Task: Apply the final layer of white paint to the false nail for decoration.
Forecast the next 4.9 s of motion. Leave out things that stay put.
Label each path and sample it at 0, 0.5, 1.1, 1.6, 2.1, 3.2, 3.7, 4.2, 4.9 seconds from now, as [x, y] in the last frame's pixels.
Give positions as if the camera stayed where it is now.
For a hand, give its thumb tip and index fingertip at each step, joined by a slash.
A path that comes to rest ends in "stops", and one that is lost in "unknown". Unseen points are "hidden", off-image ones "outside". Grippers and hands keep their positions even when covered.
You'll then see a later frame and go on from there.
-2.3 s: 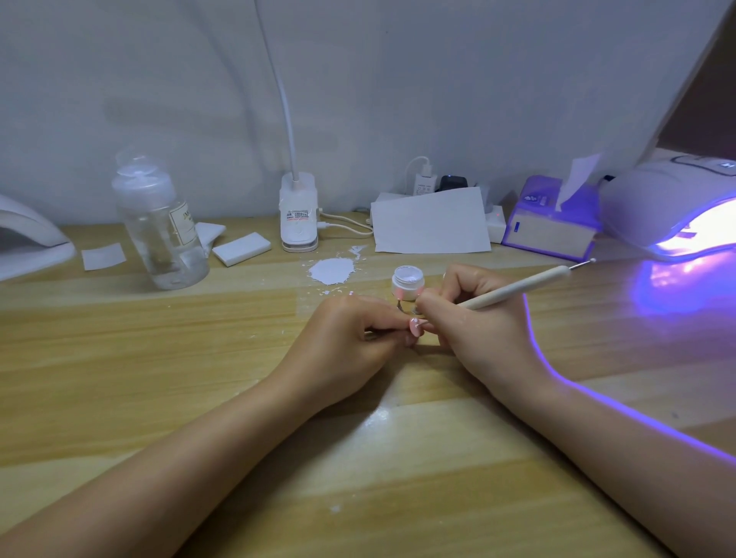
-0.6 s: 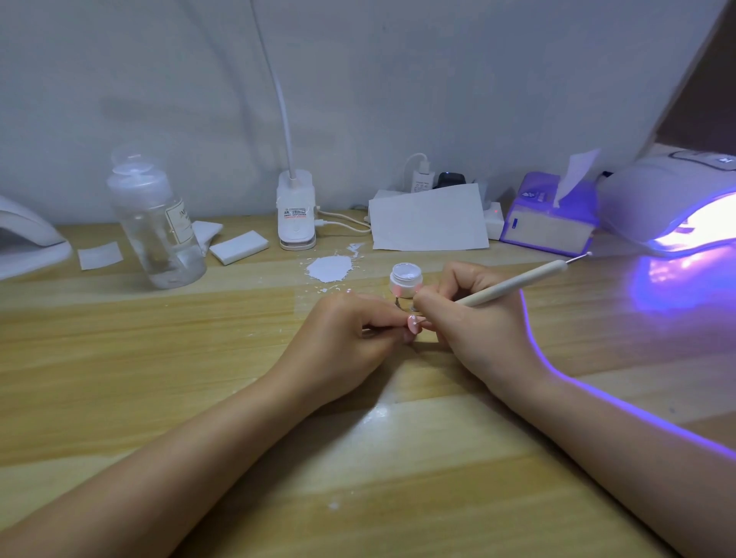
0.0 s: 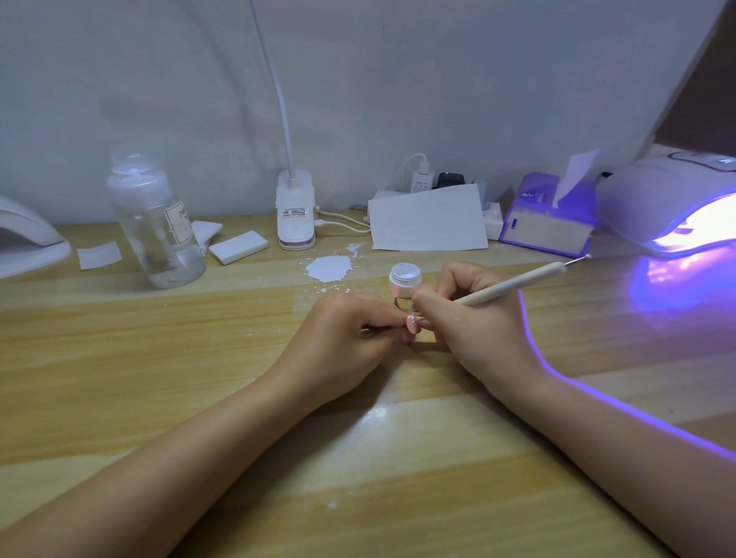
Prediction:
white dotting tool: [503, 288] [503, 287] [505, 287] [500, 285] [500, 286] [467, 201] [461, 184] [512, 298] [504, 293]
right hand: [409, 292]/[448, 315] [402, 290]/[449, 316] [409, 288]/[451, 314] [408, 289]/[448, 317] [410, 289]/[448, 318] [405, 201]/[431, 242] [394, 189]/[434, 219] [399, 283]/[450, 313] [412, 296]/[446, 312]

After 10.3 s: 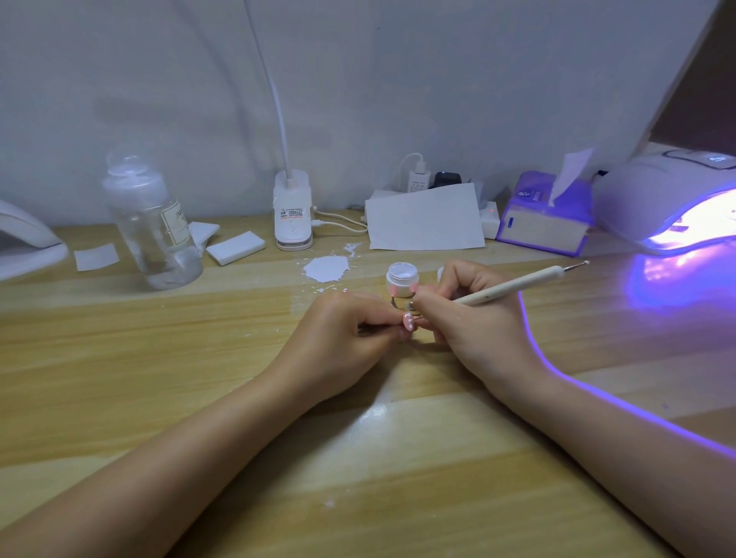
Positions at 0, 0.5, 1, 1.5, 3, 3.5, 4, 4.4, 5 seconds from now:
white dotting tool: [501, 290] [505, 291] [504, 290] [504, 290] [534, 285] [530, 285] [531, 284] [548, 286] [532, 283]
pink white-dotted false nail on metal peg: [408, 322] [410, 325] [410, 325] [411, 325] [374, 292] [374, 296] [369, 294] [362, 293] [362, 293]
left hand: [407, 328]/[424, 320] [407, 328]/[422, 325] [411, 329]/[423, 324] [410, 327]/[423, 323] [378, 290]/[377, 245] [378, 296]/[376, 248] [381, 298]/[375, 251] [391, 314]/[369, 237] [393, 299]/[386, 265]
right hand: [409, 293]/[447, 313] [410, 282]/[450, 306] [407, 287]/[450, 310] [411, 289]/[448, 307] [447, 255]/[479, 287] [441, 257]/[473, 287] [443, 256]/[475, 288] [462, 248]/[473, 287] [469, 227]/[454, 268]

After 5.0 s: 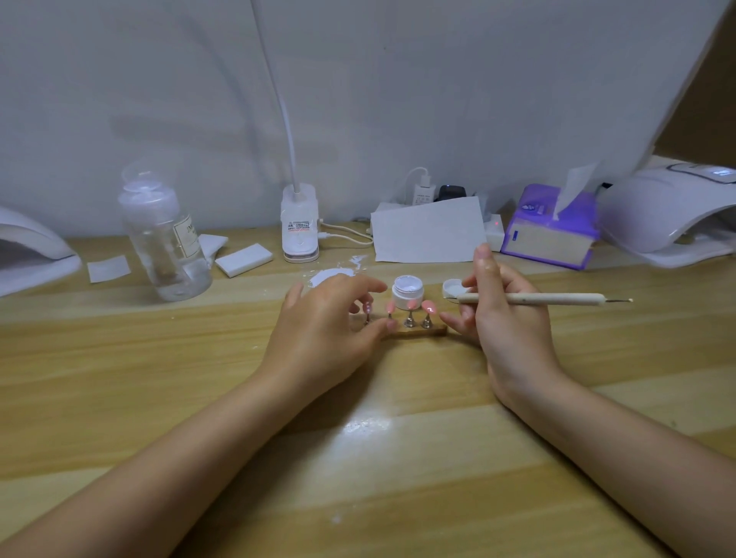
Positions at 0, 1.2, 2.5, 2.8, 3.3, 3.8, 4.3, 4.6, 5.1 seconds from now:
white dotting tool: [537, 299] [545, 297] [426, 236] [507, 249] [520, 306] [516, 304] stops
pink false nail on metal peg: [390, 311] [420, 338] stops
gold nail display rack: [398, 330] [435, 330] [435, 330] [435, 330] hidden hidden hidden hidden hidden
left hand: [399, 313]/[392, 279] [419, 340]/[428, 347] [423, 344]/[432, 340] [422, 346]/[432, 337] stops
right hand: [474, 243]/[459, 283] [471, 246]/[467, 293] [395, 259]/[414, 265] [429, 214]/[439, 254] [423, 295]/[469, 321] [417, 299]/[464, 322] stops

